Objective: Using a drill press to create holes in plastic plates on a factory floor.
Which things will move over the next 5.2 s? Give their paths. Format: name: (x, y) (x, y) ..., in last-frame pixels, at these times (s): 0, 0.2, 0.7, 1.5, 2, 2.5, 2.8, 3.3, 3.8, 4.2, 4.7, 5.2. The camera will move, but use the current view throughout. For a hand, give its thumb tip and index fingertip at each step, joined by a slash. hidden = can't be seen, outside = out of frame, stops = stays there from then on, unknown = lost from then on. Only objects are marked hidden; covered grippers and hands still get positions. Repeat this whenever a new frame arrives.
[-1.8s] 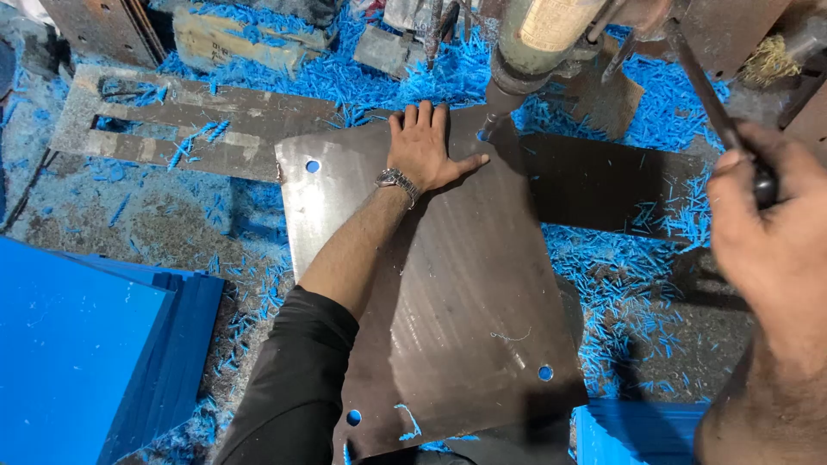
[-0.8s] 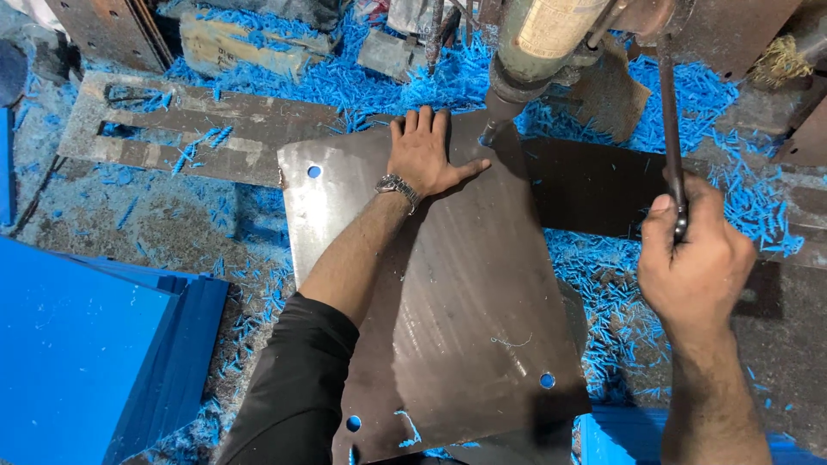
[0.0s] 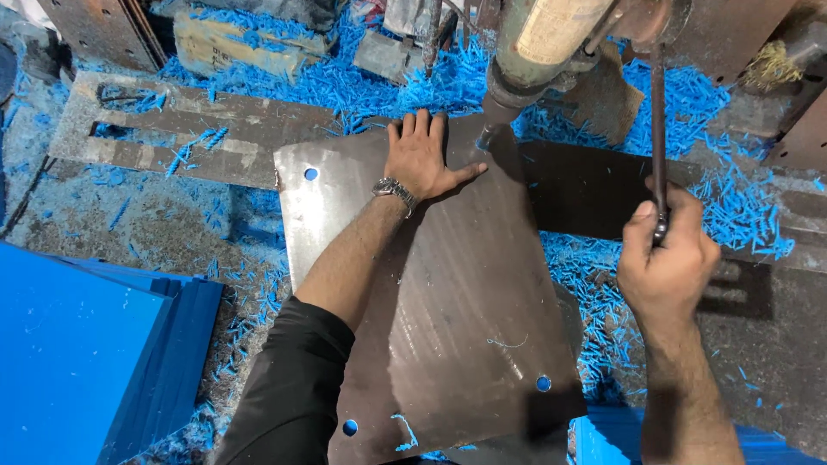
drill press feed lever: (659, 136) (655, 142) (648, 138) (638, 141) (636, 143) (627, 135) (623, 132) (613, 126) (614, 117) (608, 114) (604, 110) (602, 104)
right hand: (647, 213)/(660, 189) (643, 213)/(656, 189) (632, 213)/(643, 191) (614, 211)/(622, 209) (608, 209)/(621, 208) (595, 200)/(611, 201) (587, 196)/(603, 198) (574, 185)/(589, 189) (573, 176)/(589, 177) (567, 160)/(586, 163) (566, 152)/(585, 153) (563, 138)/(588, 137)

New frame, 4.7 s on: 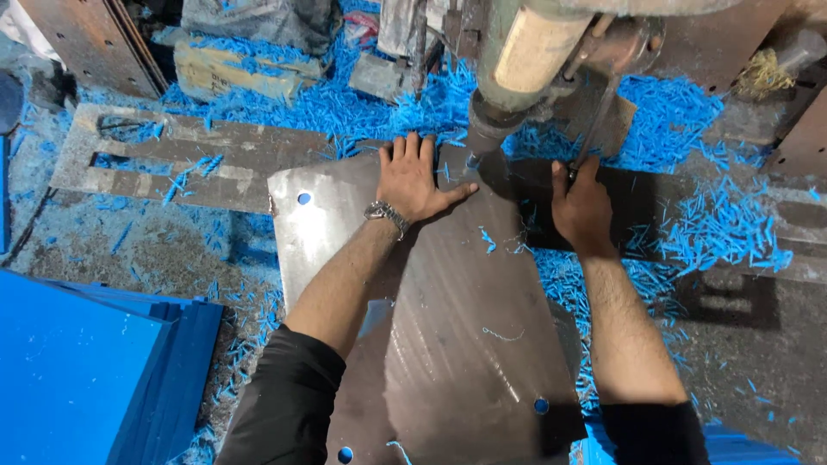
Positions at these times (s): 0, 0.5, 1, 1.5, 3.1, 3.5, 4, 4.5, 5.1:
drill press feed lever: (596, 124) (593, 118) (591, 111) (590, 107) (583, 93) (588, 95) (588, 92) (590, 103) (628, 140)
left hand: (474, 191)/(433, 139) (475, 191)/(433, 141) (475, 193)/(435, 142) (475, 190)/(433, 141) (472, 201)/(434, 150) (473, 202)/(435, 151) (475, 201)/(436, 149) (475, 208)/(439, 153) (488, 198)/(441, 149)
right hand: (560, 165)/(579, 166) (556, 152)/(581, 150) (558, 138)/(587, 134) (558, 124)/(593, 113) (587, 83)/(578, 86) (588, 74)/(583, 61) (589, 63)/(592, 51) (567, 91)/(575, 80) (822, 193)/(766, 213)

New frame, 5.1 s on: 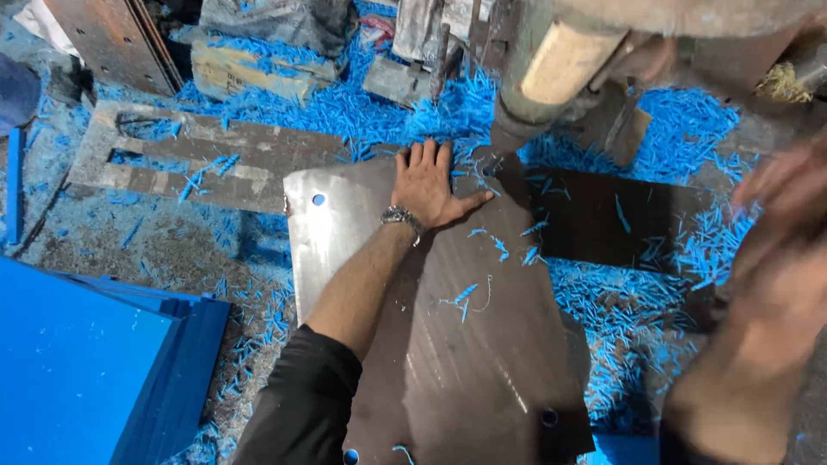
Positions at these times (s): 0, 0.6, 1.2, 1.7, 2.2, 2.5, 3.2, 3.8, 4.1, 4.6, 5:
metal template plate with stacked plastic sheets: (433, 318) (424, 348) (412, 348) (421, 345) (352, 336) (326, 356) (324, 360) (383, 351) (391, 343) (396, 316) (399, 318)
left hand: (491, 193)/(444, 143) (497, 233)/(447, 172) (527, 461)/(540, 408) outside outside/(175, 432) (136, 463)/(125, 451) (141, 424)/(154, 410) (200, 352)/(211, 341) (215, 330)/(223, 320) (221, 308)/(233, 298) (227, 303)/(236, 298)
right hand: outside/(774, 210) (687, 268)/(645, 266) (605, 344)/(594, 344) (531, 333)/(560, 350) (439, 421)/(466, 416) (475, 360)/(492, 345) (499, 357)/(526, 329) (570, 441)/(581, 393) (567, 434)/(589, 385) (568, 394)/(595, 341) (570, 407)/(601, 353)

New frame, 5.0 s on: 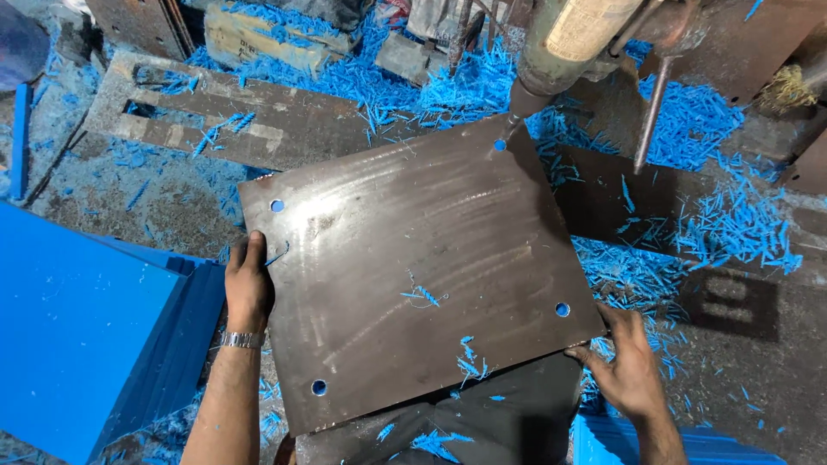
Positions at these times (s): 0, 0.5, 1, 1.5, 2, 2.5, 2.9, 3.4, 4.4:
metal template plate with stacked plastic sheets: (413, 264) (418, 261) (441, 250) (420, 264) (416, 254) stops
drill press feed lever: (651, 116) (651, 116) (651, 116) (651, 116) (651, 116) (616, 65) (675, 92) (656, 105) (650, 105)
left hand: (255, 237)/(260, 239) (262, 239)/(264, 241) (279, 258)/(276, 256) (288, 243)/(257, 225) (490, 169)/(450, 118) (493, 173)/(451, 121) (493, 166)/(448, 116) stops
right hand: (568, 353)/(599, 306) (572, 343)/(604, 298) (588, 346)/(618, 295) (574, 352)/(607, 302) unknown

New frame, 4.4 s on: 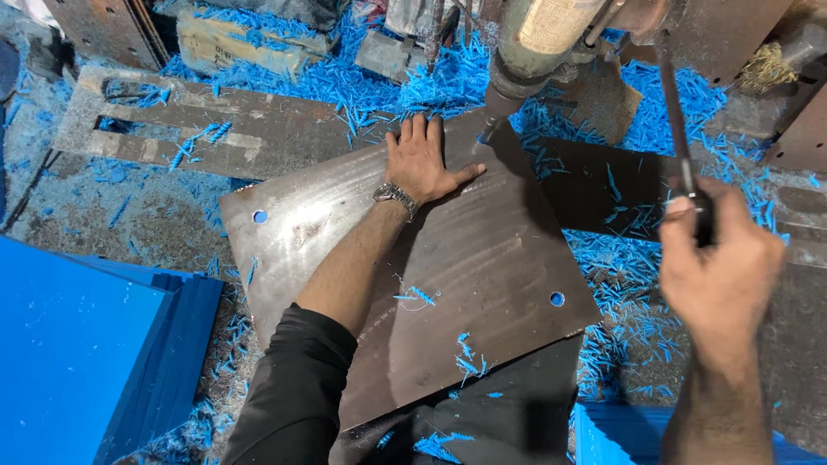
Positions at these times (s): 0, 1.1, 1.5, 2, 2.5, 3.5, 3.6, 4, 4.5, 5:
drill press feed lever: (677, 127) (663, 123) (652, 122) (643, 113) (645, 116) (630, 109) (629, 109) (629, 108) (620, 100) (613, 100)
right hand: (683, 203)/(698, 185) (662, 212)/(672, 190) (642, 212)/(664, 224) (632, 187)/(642, 208) (622, 189)/(627, 201) (598, 169)/(594, 193) (596, 168)/(592, 192) (601, 166)/(592, 190) (588, 150)/(582, 170) (579, 142)/(575, 153)

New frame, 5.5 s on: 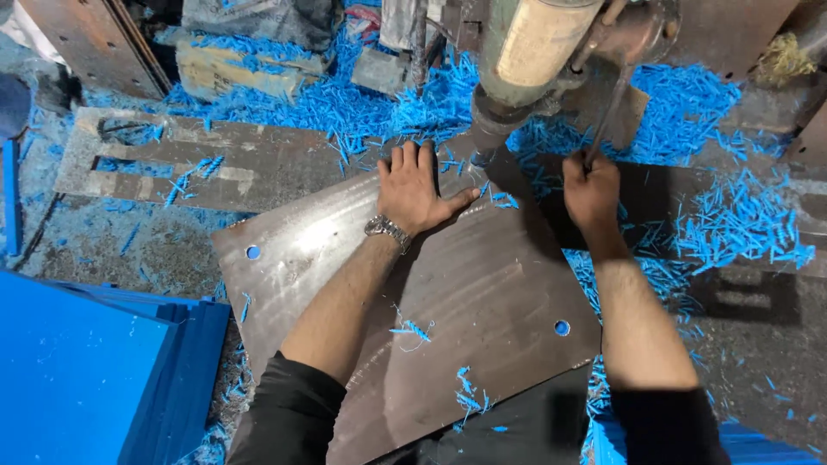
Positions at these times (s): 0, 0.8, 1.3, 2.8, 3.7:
drill press feed lever: (609, 114) (591, 99) (588, 92) (587, 85) (583, 113)
right hand: (572, 155)/(570, 171) (561, 127)/(563, 141) (564, 104)/(562, 108) (594, 81)/(580, 66) (558, 153)/(574, 168)

